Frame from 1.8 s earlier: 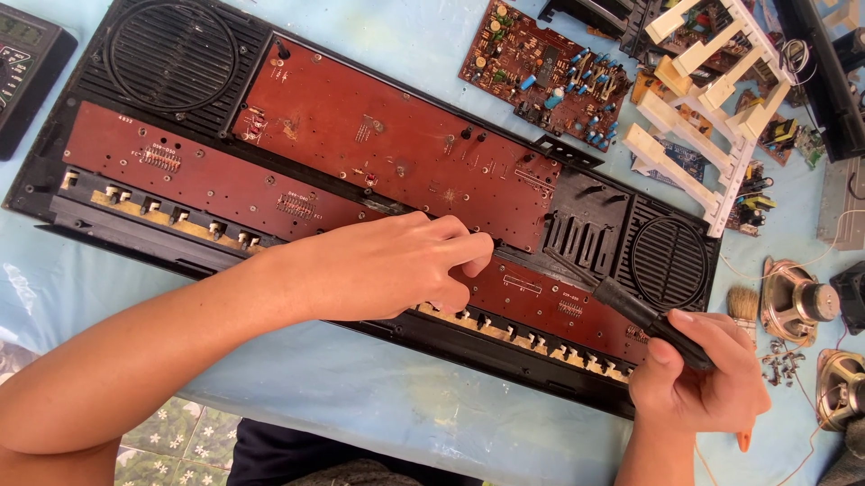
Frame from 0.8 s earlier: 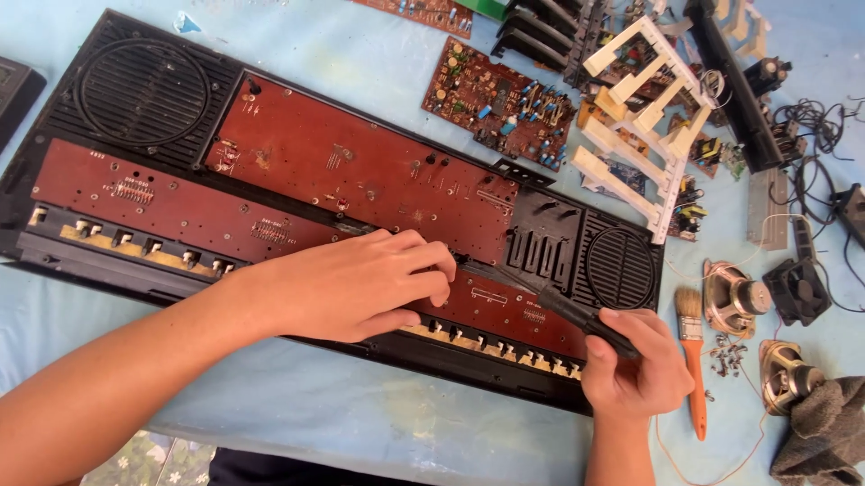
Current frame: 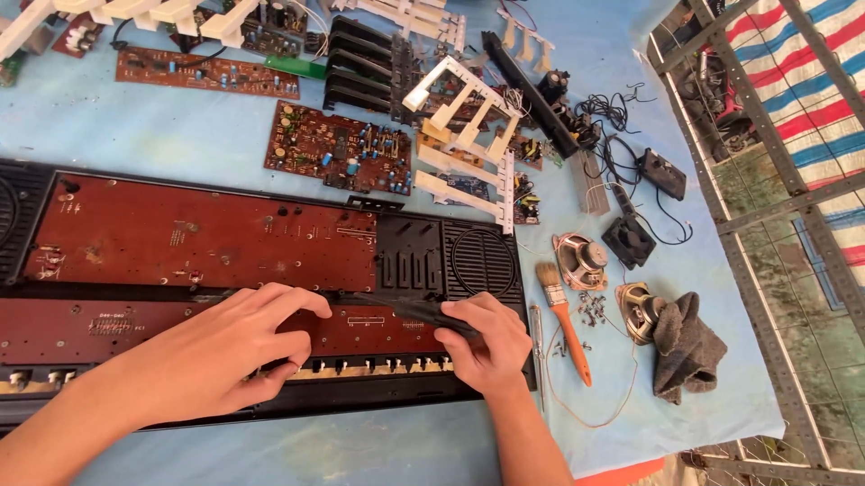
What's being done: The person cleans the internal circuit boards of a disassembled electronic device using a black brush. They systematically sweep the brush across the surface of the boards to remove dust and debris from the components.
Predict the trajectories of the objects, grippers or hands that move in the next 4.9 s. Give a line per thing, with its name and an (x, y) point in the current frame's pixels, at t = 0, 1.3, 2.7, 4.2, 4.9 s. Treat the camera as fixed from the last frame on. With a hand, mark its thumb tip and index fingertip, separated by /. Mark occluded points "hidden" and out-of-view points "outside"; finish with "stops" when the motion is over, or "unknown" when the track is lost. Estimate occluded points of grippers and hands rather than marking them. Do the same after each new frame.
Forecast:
left hand: (286, 373)/(280, 375) (289, 363)/(276, 372) (290, 364)/(277, 375) (284, 366)/(321, 372) (293, 374)/(304, 375)
right hand: (440, 333)/(449, 308) (453, 335)/(467, 308) stops

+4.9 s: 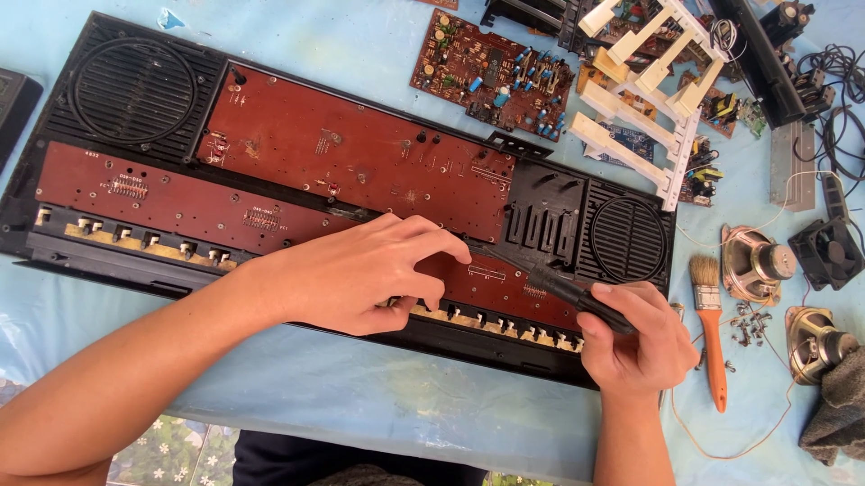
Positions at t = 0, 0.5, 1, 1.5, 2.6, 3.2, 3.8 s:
black-handled screwdriver: (554, 283) (556, 287) (558, 290) (557, 289) (560, 294) (591, 286) (592, 285)
left hand: (406, 308)/(416, 312) (419, 312)/(432, 317) (432, 335)/(447, 308) (433, 349)/(449, 311) (434, 390)/(486, 314) (443, 405)/(486, 321) (469, 317)/(489, 329)
right hand: (590, 315)/(609, 289) (586, 319)/(607, 292) (588, 322)/(607, 294) (586, 324)/(606, 296) (585, 330)/(603, 299) (625, 316)/(639, 293) (625, 312)/(636, 289)

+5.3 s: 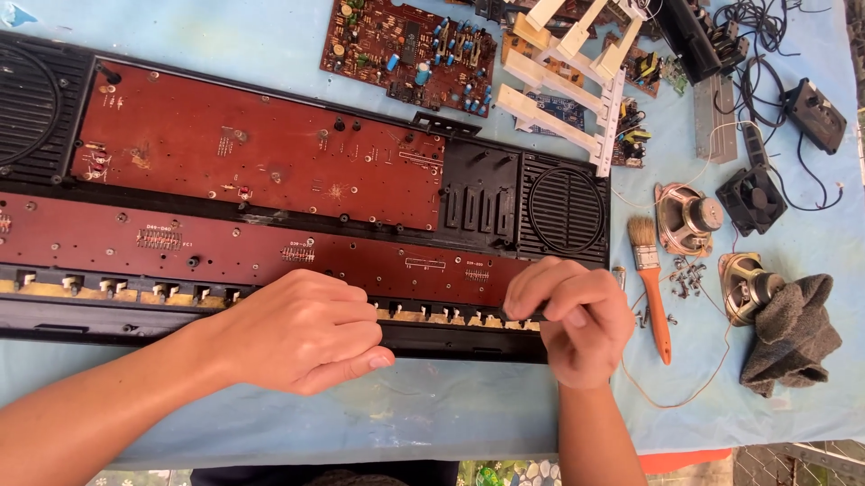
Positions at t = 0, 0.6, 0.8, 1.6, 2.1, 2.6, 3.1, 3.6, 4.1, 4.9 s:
black-handled screwdriver: (535, 315) hidden hidden hidden hidden hidden hidden hidden hidden (582, 318)
right hand: (568, 307)/(547, 315) (561, 313)/(543, 338) (624, 297)/(578, 327) (604, 275)/(572, 311) (620, 246)/(582, 289) (615, 255)/(576, 294) (606, 287)/(570, 315) (590, 329)/(561, 348) (604, 366)/(587, 375) (607, 295)/(567, 333)

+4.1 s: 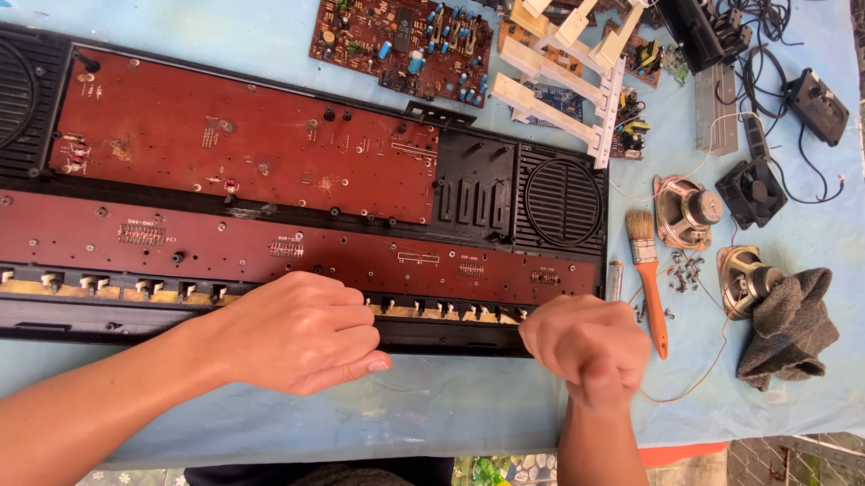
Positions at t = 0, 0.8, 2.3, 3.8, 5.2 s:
black-handled screwdriver: hidden (577, 315) (629, 290) (560, 275) (528, 307)
right hand: (598, 366)/(582, 374) (602, 292)/(561, 330) (683, 250)/(614, 293) (636, 220)/(602, 234) (562, 217)/(553, 218)

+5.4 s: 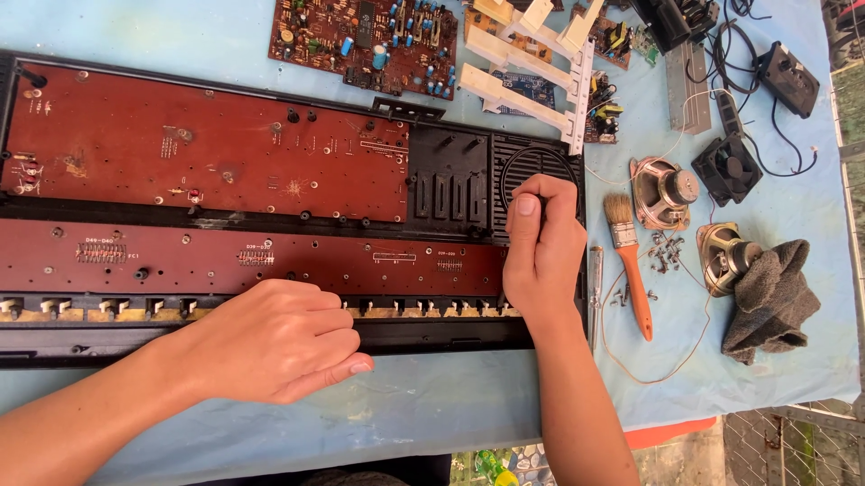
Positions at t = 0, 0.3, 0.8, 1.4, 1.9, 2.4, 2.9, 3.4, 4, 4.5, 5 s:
black-handled screwdriver: (504, 298) (501, 294) (542, 275) (519, 303) (520, 301) (519, 305) (523, 301) (528, 290) stops
right hand: (531, 199)/(521, 196) (525, 193)/(513, 190) (523, 257)/(534, 260) (551, 292)/(537, 295) (553, 287)/(540, 295) (554, 292)/(540, 300) (564, 284)/(544, 295) (575, 261)/(556, 277) (586, 250)/(566, 268) (584, 258)/(563, 276) (592, 253)/(568, 271)

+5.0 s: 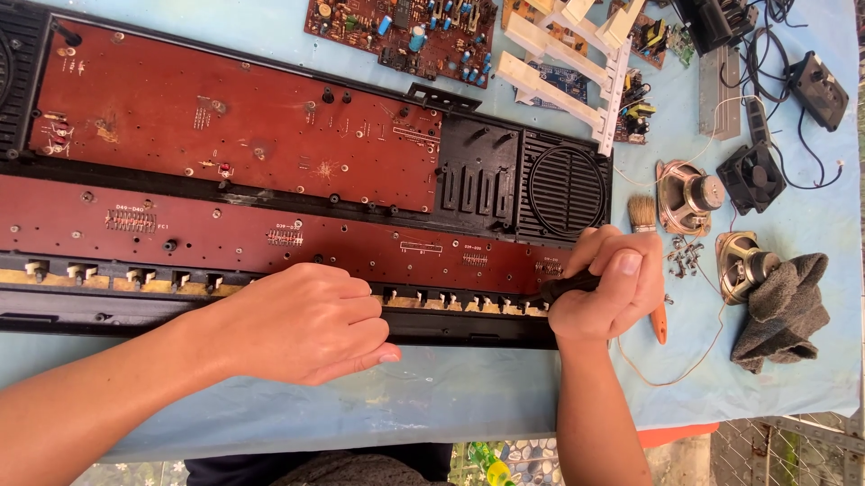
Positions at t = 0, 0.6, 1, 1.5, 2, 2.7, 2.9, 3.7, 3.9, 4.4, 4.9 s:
black-handled screwdriver: (564, 285) (555, 303) (571, 301) (567, 271) (580, 268) (600, 304) (604, 288) (584, 312) (596, 311) (575, 301) (578, 284)
right hand: (631, 255)/(601, 272) (603, 288)/(577, 297) (648, 287)/(614, 291) (632, 215)/(601, 244) (653, 212)/(613, 235) (669, 284)/(620, 285) (679, 257)/(626, 263) (626, 303)/(595, 299) (651, 298)/(610, 299) (652, 219)/(609, 239) (636, 190)/(600, 223)

